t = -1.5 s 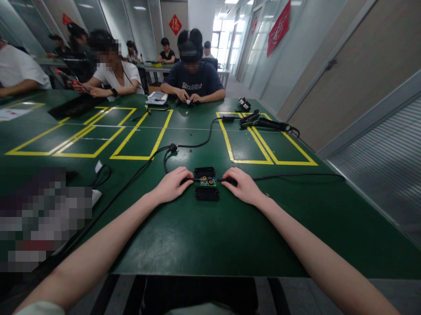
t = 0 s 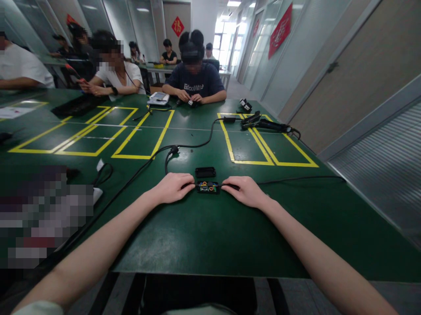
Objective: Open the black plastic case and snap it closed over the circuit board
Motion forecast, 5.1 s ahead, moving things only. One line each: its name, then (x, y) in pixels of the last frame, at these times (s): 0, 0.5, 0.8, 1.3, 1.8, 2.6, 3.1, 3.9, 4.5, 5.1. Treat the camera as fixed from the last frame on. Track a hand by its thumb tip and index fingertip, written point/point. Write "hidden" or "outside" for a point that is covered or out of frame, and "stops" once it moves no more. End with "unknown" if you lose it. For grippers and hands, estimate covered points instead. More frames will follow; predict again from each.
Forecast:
green circuit board with black power cord: (208, 186) (208, 187) (209, 189) (209, 189) (209, 189) (209, 189) (209, 189) (210, 192) (212, 193) (216, 194)
black plastic case bottom half: (208, 192) (208, 192) (208, 192) (208, 192) (208, 192) (208, 192) (208, 192) (210, 196) (213, 195) (217, 194)
black plastic case top half: (205, 172) (205, 172) (205, 172) (208, 177) (210, 179) (210, 179) (211, 180) (210, 188) (212, 190) (216, 191)
left hand: (194, 186)/(191, 189) (193, 186)/(197, 187) (197, 188)/(204, 175) (201, 195)/(204, 181) (200, 195)/(209, 175) (201, 196)/(208, 171) (200, 197)/(208, 171) (202, 194)/(206, 186) (205, 196)/(206, 191) (210, 199)/(220, 183)
right hand: (221, 186)/(221, 190) (220, 186)/(222, 192) (220, 186)/(218, 185) (219, 185)/(211, 180) (218, 183)/(219, 179) (219, 183)/(216, 175) (218, 185)/(219, 180) (217, 198)/(214, 189) (213, 199)/(205, 187) (214, 200)/(208, 190)

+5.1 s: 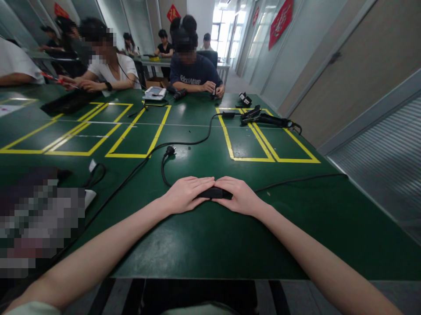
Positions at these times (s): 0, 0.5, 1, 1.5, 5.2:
green circuit board with black power cord: (214, 194) (220, 193) (215, 190) (212, 188) (304, 165)
black plastic case bottom half: (214, 197) (220, 196) (215, 193) (212, 191) (303, 169)
black plastic case top half: (214, 192) (220, 191) (214, 189) (212, 185) (305, 163)
left hand: (208, 199)/(219, 182) (208, 196)/(221, 186) (212, 197)/(212, 178) (209, 193)/(209, 183) (203, 192)/(207, 191)
right hand: (212, 200)/(206, 189) (215, 197)/(209, 190) (215, 194)/(209, 186) (213, 193)/(210, 185) (300, 160)/(304, 160)

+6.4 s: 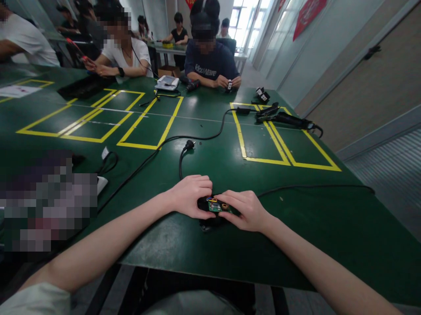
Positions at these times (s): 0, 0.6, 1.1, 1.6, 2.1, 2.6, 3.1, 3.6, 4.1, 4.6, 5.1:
green circuit board with black power cord: (217, 206) (217, 202) (219, 197) (218, 201) (216, 193) (214, 190) (214, 187) (217, 182) (217, 198) (215, 192) (215, 192)
black plastic case top half: (205, 203) (216, 176) stops
left hand: (216, 216)/(204, 204) (216, 227)/(216, 194) (212, 231)/(214, 194) (218, 214)/(204, 195) (215, 195)/(204, 187) (204, 189)/(207, 186) (204, 185)/(206, 183) (205, 179)/(200, 183) (205, 188)/(196, 195) (201, 190)/(199, 191) (200, 186)/(199, 192)
right hand: (218, 214)/(213, 201) (216, 208)/(213, 196) (218, 206)/(218, 193) (217, 210)/(213, 197) (215, 198)/(213, 188) (219, 196)/(216, 186) (229, 190)/(231, 188) (234, 183)/(235, 189) (230, 191)/(231, 197) (230, 191)/(227, 194) (228, 188)/(232, 198)

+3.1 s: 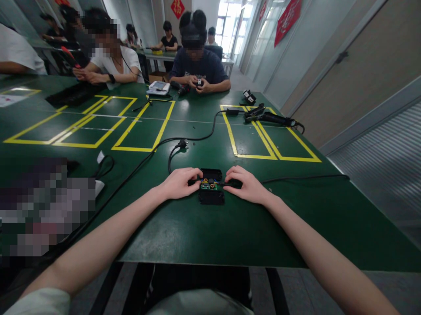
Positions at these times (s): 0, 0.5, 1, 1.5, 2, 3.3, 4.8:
green circuit board with black power cord: (209, 185) (212, 179) (212, 195) (211, 189) stops
left hand: (199, 183)/(202, 181) (200, 177)/(196, 182) (200, 185)/(192, 193) (197, 188)/(195, 190) (196, 184)/(195, 190) (202, 201)/(208, 171) (204, 199)/(211, 174)
right hand: (223, 186)/(225, 185) (227, 179)/(228, 185) (224, 187)/(225, 193) (224, 187)/(222, 190) (222, 184)/(227, 193) (219, 184)/(211, 180) (220, 182)/(217, 179)

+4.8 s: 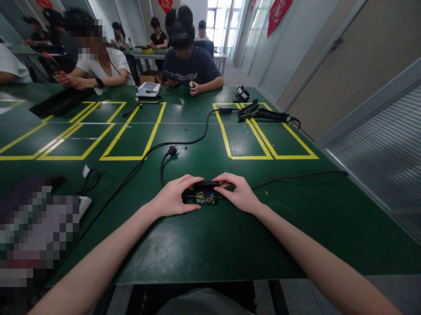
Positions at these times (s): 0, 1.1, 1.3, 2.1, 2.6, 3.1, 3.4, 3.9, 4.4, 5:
black plastic case top half: (206, 185) (206, 194) (207, 194) (208, 194) (207, 194) (207, 193) (207, 194) (205, 192) (207, 190) (209, 192)
left hand: (198, 206)/(204, 181) (200, 206)/(198, 195) (199, 205)/(197, 195) (203, 201)/(207, 189) (207, 200)/(205, 191) (210, 201)/(203, 193) (209, 206)/(203, 191) (203, 194)/(196, 198) (203, 198)/(196, 193) (207, 198)/(206, 192)
right hand: (214, 188)/(211, 185) (217, 204)/(215, 194) (215, 205)/(216, 196) (213, 202)/(209, 193) (210, 201)/(208, 193) (211, 200)/(205, 191) (210, 200)/(206, 191) (218, 199)/(209, 194) (212, 200)/(206, 186) (210, 198)/(208, 192)

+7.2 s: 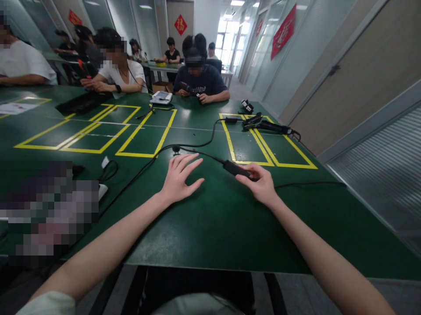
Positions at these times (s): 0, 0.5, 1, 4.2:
green circuit board with black power cord: (236, 170) (273, 167) (301, 165) (307, 167)
black plastic case bottom half: (235, 172) (272, 170) (300, 168) (297, 173)
black plastic case top half: (236, 167) (273, 164) (301, 162) (291, 166)
left hand: (203, 178)/(205, 160) (205, 182)/(209, 173) (205, 185)/(209, 177) (206, 188)/(209, 189)

